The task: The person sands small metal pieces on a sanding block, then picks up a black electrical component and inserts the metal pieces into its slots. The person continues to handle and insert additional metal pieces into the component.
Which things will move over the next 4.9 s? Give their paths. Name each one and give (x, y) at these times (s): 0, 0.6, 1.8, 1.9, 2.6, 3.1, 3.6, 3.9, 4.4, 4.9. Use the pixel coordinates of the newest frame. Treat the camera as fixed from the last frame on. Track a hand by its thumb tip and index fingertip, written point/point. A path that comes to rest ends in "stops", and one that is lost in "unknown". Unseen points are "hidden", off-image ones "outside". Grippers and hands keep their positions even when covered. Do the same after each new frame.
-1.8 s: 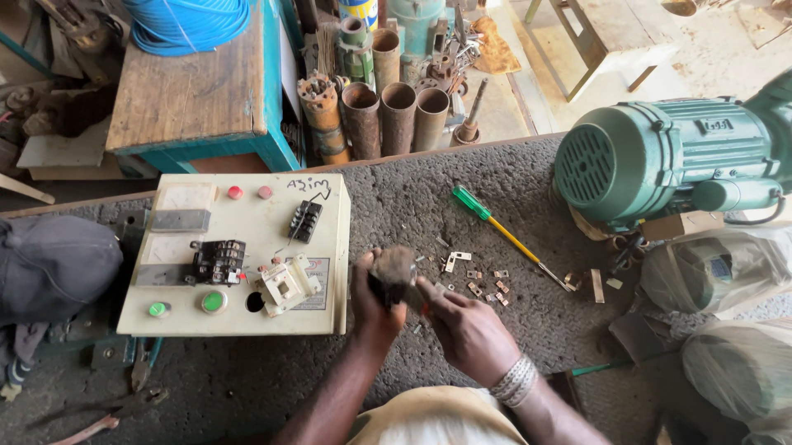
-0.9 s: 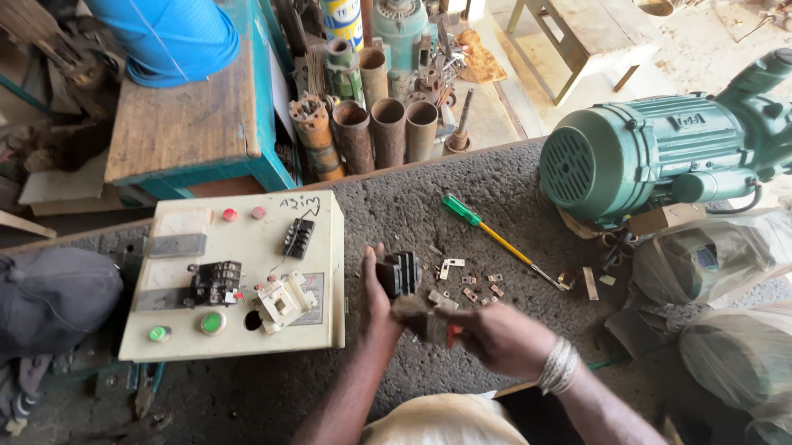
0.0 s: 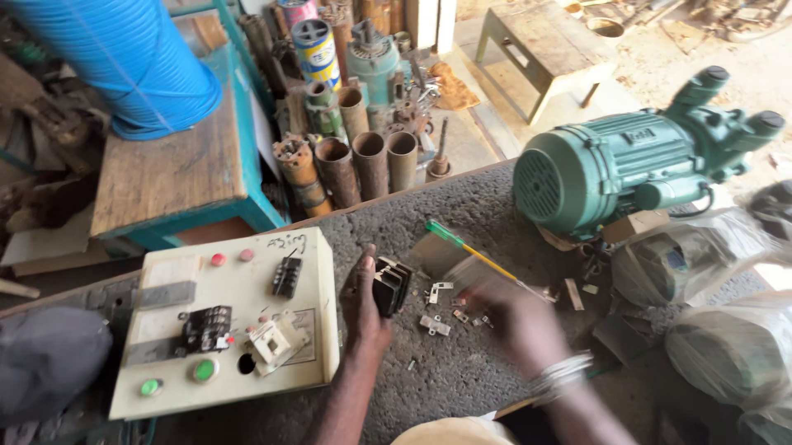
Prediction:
red-handled paintbrush: (468, 276) (440, 316) (554, 272) stops
black contactor housing: (389, 287) (396, 297) (380, 351) (387, 345) (397, 344) stops
grey metal plate with tabs: (434, 325) hidden hidden hidden hidden hidden (421, 325) (417, 322) (411, 316) (405, 317)
brass terminal strip: (445, 286) (445, 286) (445, 286) (445, 286) (442, 282) (410, 323) (416, 318) (420, 315) (427, 309) hidden
left hand: (364, 260)/(367, 249) (373, 274)/(378, 264) (396, 359)/(369, 349) (411, 363)/(377, 346) (408, 377)/(388, 326) (402, 321)/(403, 318) (413, 323)/(414, 318) (414, 325)/(412, 319) (414, 326)/(410, 310) (410, 327)/(407, 314)
right hand: (491, 288)/(472, 289) (474, 319)/(455, 289) (445, 317)/(453, 301) (461, 301)/(469, 285) (443, 286)/(447, 281) (427, 326)/(430, 305) (420, 340)/(420, 308) (422, 328)/(420, 313) (432, 309)/(431, 294) (428, 320)/(423, 317)

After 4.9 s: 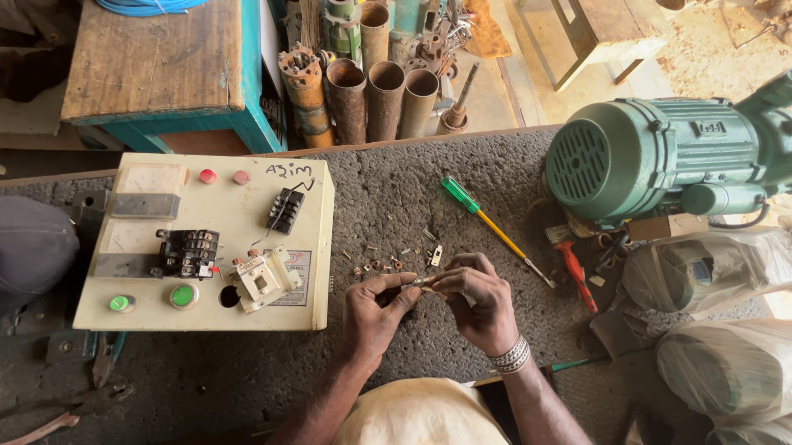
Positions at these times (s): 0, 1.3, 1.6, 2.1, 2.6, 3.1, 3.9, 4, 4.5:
black contactor housing: (403, 309) (403, 309) (403, 309) (403, 309) (403, 309) (403, 309) (403, 309) (396, 308) (393, 331)
grey metal plate with tabs: (416, 283) (377, 279) (380, 280) (390, 270) (394, 277) (419, 300) (444, 301) (443, 297) (434, 305)
brass terminal strip: (436, 256) (436, 256) (436, 264) (411, 281) (418, 279) (435, 297) (452, 293) (449, 293) (433, 322)
brass terminal strip: hidden (391, 283) (393, 284) (401, 271) (410, 279) (427, 286) (440, 283) (437, 280) (421, 311)
left hand: (416, 292)/(414, 278) (392, 286)/(395, 280) (393, 282)/(388, 275) (397, 278)/(400, 264) (406, 285)/(400, 266) (416, 295)/(414, 277) (404, 339)/(381, 275) (404, 333)/(387, 286) (388, 321)/(407, 286)
right hand: (439, 290)/(437, 286) (443, 245)/(442, 237) (441, 263)/(446, 252) (419, 285)/(421, 276) (426, 281)/(429, 266) (441, 292)/(423, 293) (458, 294)/(444, 280) (455, 292)/(442, 278) (445, 315)/(437, 296)

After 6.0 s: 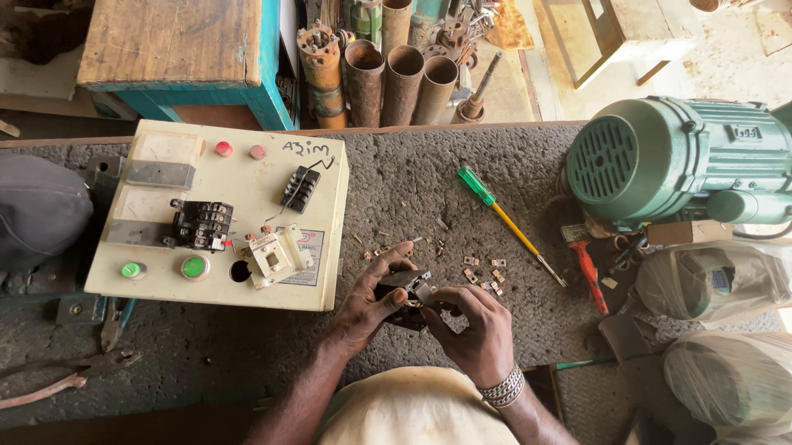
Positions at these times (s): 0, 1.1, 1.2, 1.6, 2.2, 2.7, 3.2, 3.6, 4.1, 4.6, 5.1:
left hand: (403, 296)/(408, 247) (396, 292)/(394, 243) (395, 293)/(393, 243) (396, 297)/(396, 242) (396, 295)/(397, 242) (396, 296)/(398, 242) (396, 296)/(398, 242) (395, 295)/(396, 242) (393, 295)/(392, 243) stops
right hand: (425, 313)/(434, 295) (425, 304)/(427, 287) stops

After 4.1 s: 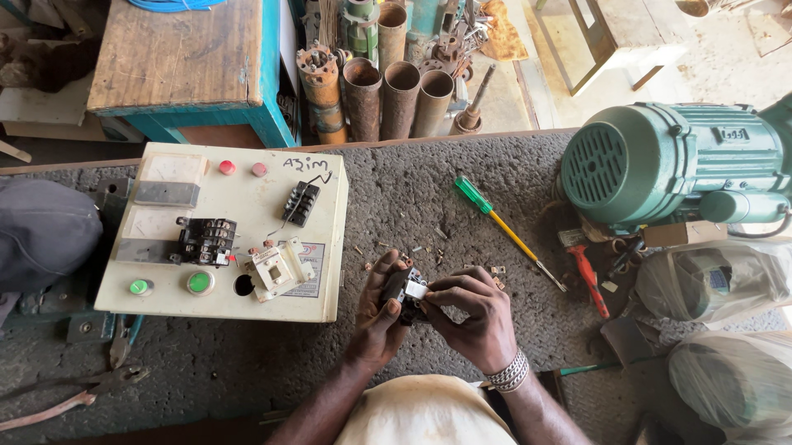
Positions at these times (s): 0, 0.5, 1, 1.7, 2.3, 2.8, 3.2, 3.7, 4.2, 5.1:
left hand: (393, 305)/(392, 254) (393, 303)/(389, 252) (394, 306)/(388, 258) (397, 303)/(393, 263) (399, 307)/(399, 271) (401, 308)/(404, 277) (402, 312)/(406, 279) stops
right hand: (425, 309)/(430, 299) (426, 308)/(430, 297) (425, 309)/(433, 302) (425, 308)/(431, 304) (426, 310)/(430, 307) (430, 312)/(437, 312) (420, 314)/(424, 285) (422, 307)/(422, 292) stops

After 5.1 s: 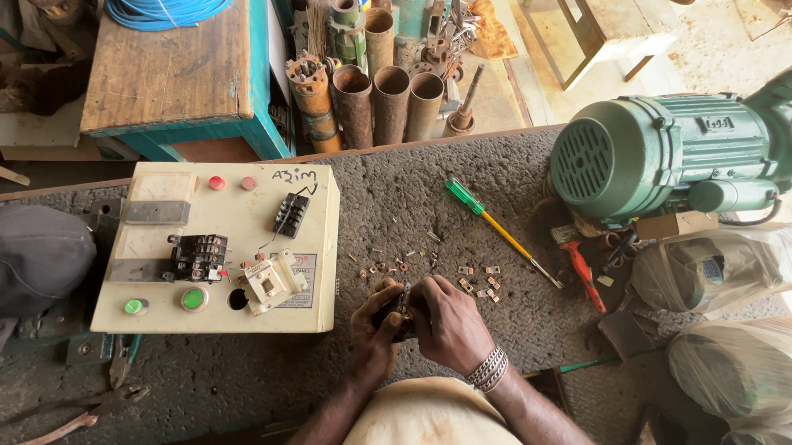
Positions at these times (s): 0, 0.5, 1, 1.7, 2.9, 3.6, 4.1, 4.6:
left hand: (401, 318)/(401, 291) (399, 316)/(396, 287) (394, 310)/(389, 273) (390, 308)/(385, 267) (392, 311)/(377, 270) (396, 313)/(382, 275) (401, 309)/(401, 281) (399, 313)/(396, 280)
right hand: (414, 309)/(418, 300) (412, 303)/(413, 290) (413, 304)/(410, 287) stops

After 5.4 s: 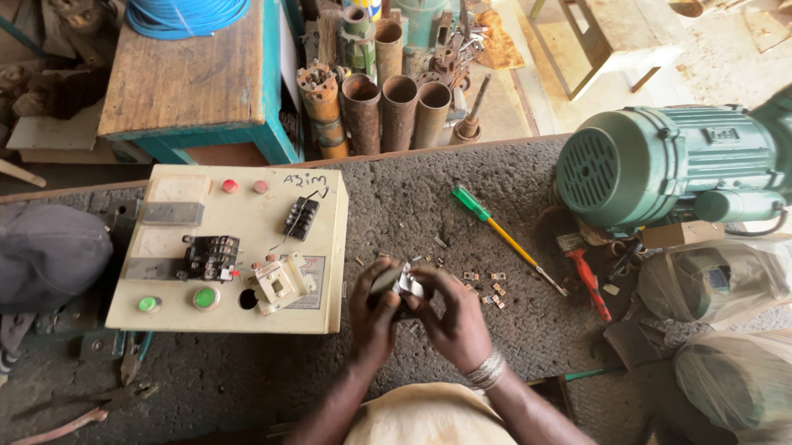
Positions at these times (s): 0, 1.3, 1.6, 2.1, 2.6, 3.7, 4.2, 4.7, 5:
black contactor housing: (394, 292) (401, 290) (401, 291) (407, 292) (407, 290) stops
left hand: (391, 300)/(391, 267) (394, 282)/(403, 265) (391, 285)/(399, 270) (384, 286)/(396, 274) (385, 286)/(396, 274) (383, 281)/(398, 270) (385, 281)/(401, 269) (412, 302)/(404, 264) (420, 302)/(407, 260)
right hand: (412, 296)/(413, 275) (427, 307)/(428, 281) (428, 308)/(427, 284) (431, 308)/(432, 293) (427, 308)/(426, 298) (432, 309)/(430, 298) stops

